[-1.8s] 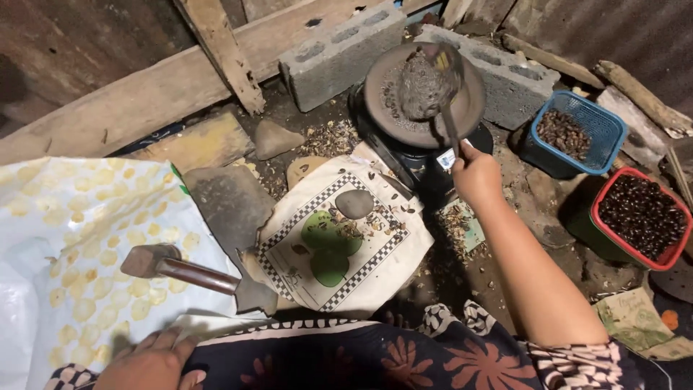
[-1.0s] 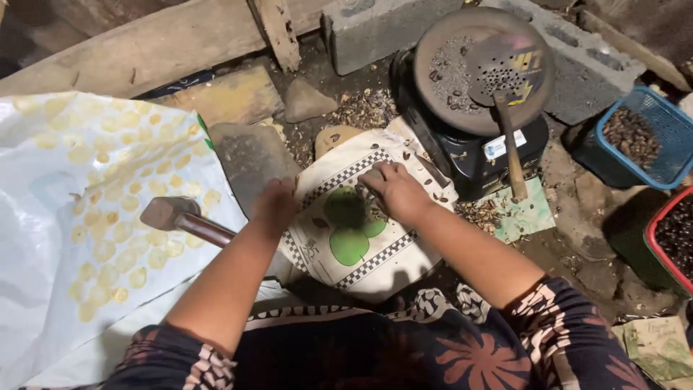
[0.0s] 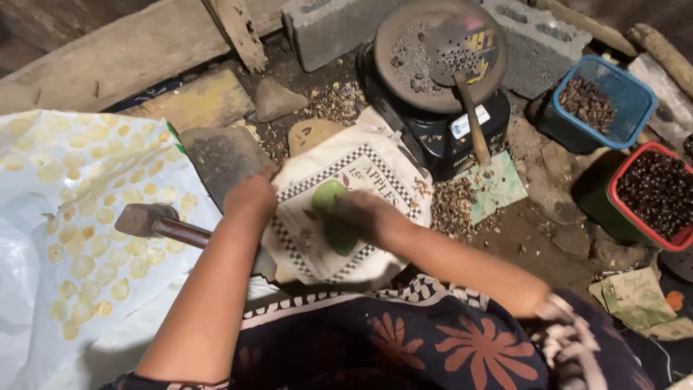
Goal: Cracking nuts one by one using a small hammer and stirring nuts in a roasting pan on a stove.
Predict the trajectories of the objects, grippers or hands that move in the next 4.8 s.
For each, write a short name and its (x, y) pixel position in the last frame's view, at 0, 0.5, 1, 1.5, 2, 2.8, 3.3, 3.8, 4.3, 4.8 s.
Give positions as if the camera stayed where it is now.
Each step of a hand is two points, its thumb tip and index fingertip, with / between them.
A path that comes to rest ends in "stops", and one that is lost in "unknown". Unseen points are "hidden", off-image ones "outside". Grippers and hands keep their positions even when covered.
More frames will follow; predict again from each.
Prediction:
perforated metal ladle with wooden handle: (460, 81) (464, 75) (430, 86) (478, 79) (431, 83) (447, 85) (451, 83) (437, 95) (431, 88) (446, 81)
batch of ashy roasted nuts: (409, 61) (409, 61) (404, 55) (410, 62) (412, 54) (433, 56) (441, 53) (421, 69) (421, 57) (438, 48)
left hand: (280, 189)/(271, 167) (339, 210)/(329, 219) (339, 211)/(328, 219) (339, 214)/(328, 221) (337, 211)/(326, 220) (337, 210)/(327, 219) (338, 213)/(327, 221) (334, 217)/(328, 223) (336, 215)/(327, 223) (335, 210)/(326, 218)
right hand: (336, 212)/(324, 206) (490, 135)/(492, 123) (473, 138)/(476, 130) (505, 148)/(507, 129) (481, 137)/(479, 128) (486, 135)/(487, 130) (494, 135)/(495, 128) (492, 143)/(490, 140) (480, 136)/(479, 132) (487, 135)/(488, 130)

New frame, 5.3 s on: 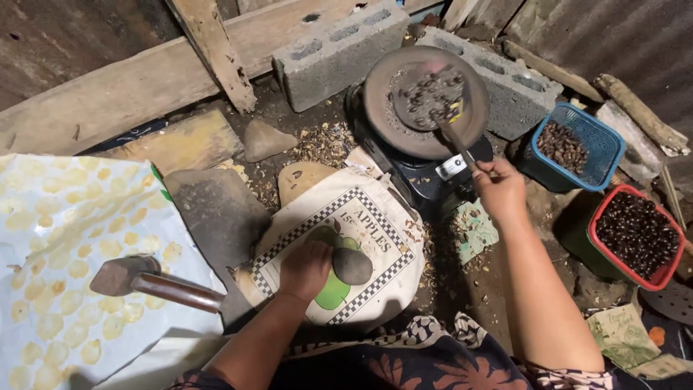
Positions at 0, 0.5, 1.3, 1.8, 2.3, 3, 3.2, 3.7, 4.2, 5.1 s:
perforated metal ladle with wooden handle: (445, 127) (430, 134) (432, 132) (428, 126) (435, 139) stops
round grey stone: (351, 265) (351, 265) (351, 265) (351, 265) (351, 265) (351, 265) (337, 273) (377, 250) (361, 248) (350, 235)
batch of ashy roasted nuts: (431, 95) (419, 101) (417, 98) (419, 98) (414, 119) stops
left hand: (330, 250)/(320, 259) (331, 251)/(321, 260) (332, 251)/(320, 261) (333, 251)/(321, 261) (317, 237)/(310, 242) (326, 198)/(351, 199) (329, 228)/(329, 234) (345, 255)/(344, 248) (334, 256)/(334, 246) (325, 253)/(325, 245)
right hand: (477, 175)/(478, 168) (479, 177)/(476, 172) (484, 176)/(480, 171) (488, 173)/(485, 167) (448, 135)/(453, 131) (379, 181)/(375, 169) (344, 288)/(338, 259) (382, 261)/(389, 235) (363, 253)/(371, 231) (352, 246)/(358, 223)

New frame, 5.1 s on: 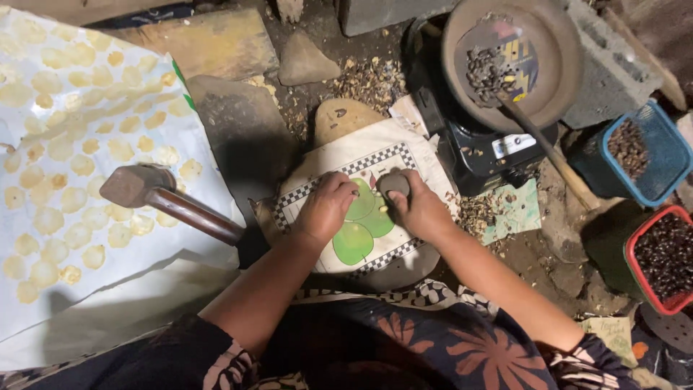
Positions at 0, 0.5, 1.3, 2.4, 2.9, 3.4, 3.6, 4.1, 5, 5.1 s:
round grey stone: (393, 185) (368, 193) (374, 178) (416, 194) stops
small hammer with brown handle: (165, 199) (165, 199) (165, 199) (165, 199) (165, 199) (186, 187) (214, 165) (186, 81) (191, 112) (191, 102)
left hand: (354, 198)/(357, 190) (359, 202)/(355, 175) (367, 206)/(357, 190) (348, 186)/(356, 195) (312, 144)/(324, 146) (148, 161)/(151, 160) (135, 179)/(136, 175) (178, 144)/(167, 119) (117, 204)/(111, 196) (109, 199)/(107, 195)
right hand: (389, 197)/(399, 176) (376, 205)/(371, 182) (376, 191)/(374, 172) (379, 209)/(384, 206) (407, 193)/(407, 172) (170, 205)/(200, 182) (194, 184)/(226, 173) (168, 114)/(194, 112) (181, 126)/(209, 113) (178, 119)/(209, 111)

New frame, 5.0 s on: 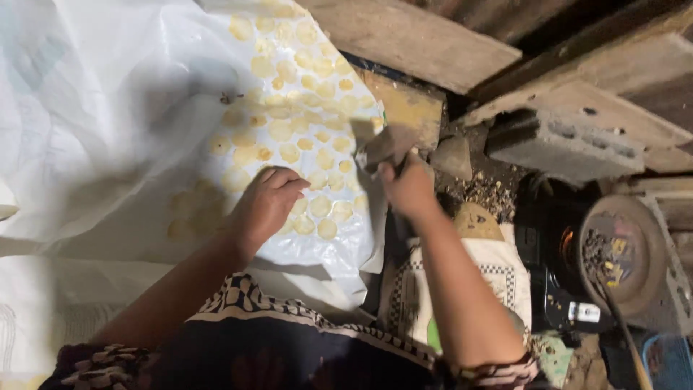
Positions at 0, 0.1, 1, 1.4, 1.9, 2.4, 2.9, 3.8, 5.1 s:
perforated metal ladle with wooden handle: (601, 282) (601, 282) (601, 282) (601, 282) (601, 282) (601, 282) (601, 282) (601, 282) (623, 294)
small hammer with brown handle: (390, 155) (402, 153) (410, 176) (395, 165) (448, 211) (391, 208) (368, 226) (380, 237) (380, 237)
white plastic sheet with flattened yellow chips: (200, 141) (200, 141) (200, 141) (200, 141) (200, 141) (212, 145) (209, 140) (289, 117) (420, 170)
batch of ashy roasted nuts: (596, 251) (596, 251) (596, 251) (596, 251) (596, 251) (596, 251) (596, 251) (596, 251) (618, 270)
left hand: (304, 197)/(305, 189) (305, 192)/(306, 188) (305, 197)/(295, 182) (291, 185)/(291, 182) (344, 218)/(350, 194) (314, 184)/(301, 149) (318, 197)/(311, 151) (389, 184)/(403, 150) (458, 316)/(488, 294)
right hand: (386, 168)/(403, 165) (393, 165)/(410, 168) (404, 188)/(418, 191) (391, 180)/(415, 172) (420, 227)/(427, 231) (374, 222)/(395, 219) (360, 235)/(382, 235) (437, 321)/(445, 321) (628, 364)/(631, 350)

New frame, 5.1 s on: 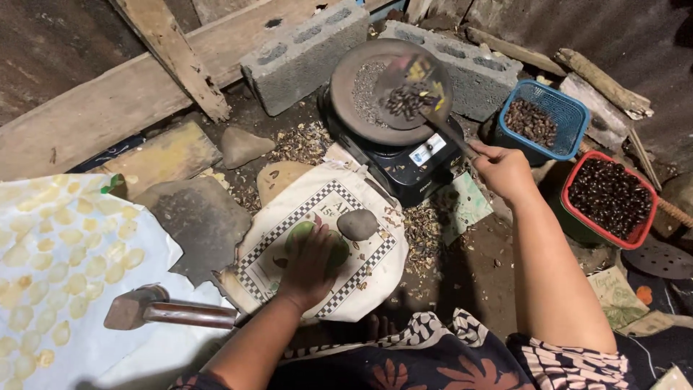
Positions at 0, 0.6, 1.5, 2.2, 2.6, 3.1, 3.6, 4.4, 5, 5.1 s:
perforated metal ladle with wooden handle: (429, 115) (396, 125) (412, 120) (400, 134) (380, 184) (458, 165) (662, 230) (626, 231) (636, 223) (638, 217)
batch of ashy roasted nuts: (407, 103) (371, 101) (393, 97) (375, 112) (345, 177) (327, 250) (333, 247) stops
scoop of glossy dark nuts: hidden hidden hidden hidden hidden hidden hidden (613, 197) (629, 190) (628, 180)
left hand: (337, 273)/(334, 236) (346, 274)/(335, 238) (346, 272)/(332, 238) (344, 274)/(330, 238) (341, 257)/(296, 219) (338, 255)/(326, 228) (346, 260)/(327, 222) stops
right hand: (477, 163)/(473, 148) (443, 160)/(438, 150) (464, 165)/(460, 152) (459, 171)/(454, 157) (474, 221)/(456, 207) (531, 241)/(525, 215) (653, 273)/(643, 294) (637, 280)/(632, 271) (653, 284)/(647, 273) (655, 281)/(650, 267)

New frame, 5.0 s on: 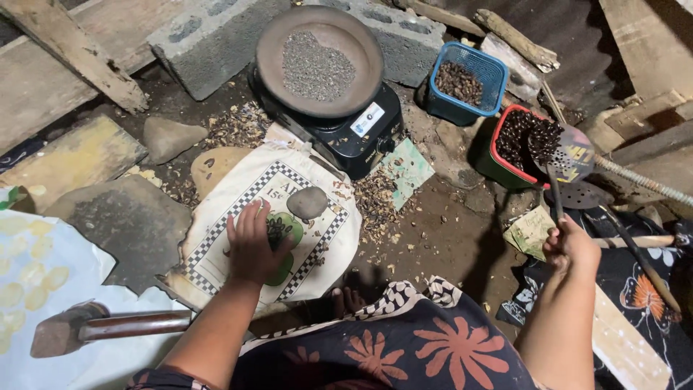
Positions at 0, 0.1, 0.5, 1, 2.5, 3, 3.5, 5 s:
perforated metal ladle with wooden handle: (550, 170) (551, 164) (433, 98) (383, 86) (328, 83) stops
round grey stone: (306, 203) (306, 203) (306, 203) (306, 203) (300, 210) (321, 205) (323, 213) (295, 201)
scoop of glossy dark nuts: (542, 141) (541, 132) (400, 68) (312, 80) stops
left hand: (295, 237)/(267, 204) (294, 237)/(268, 204) (294, 235)/(270, 207) (291, 237)/(269, 208) (283, 238)/(274, 226) (283, 229)/(275, 222) (288, 225)/(282, 219) (265, 228)/(267, 215)
right hand: (565, 221)/(560, 213) (567, 218)/(562, 207) (468, 157)/(472, 143) (409, 125)/(405, 111) (313, 212)/(295, 188) (307, 222)/(304, 197) (306, 218)/(312, 202) (289, 219)/(280, 199)

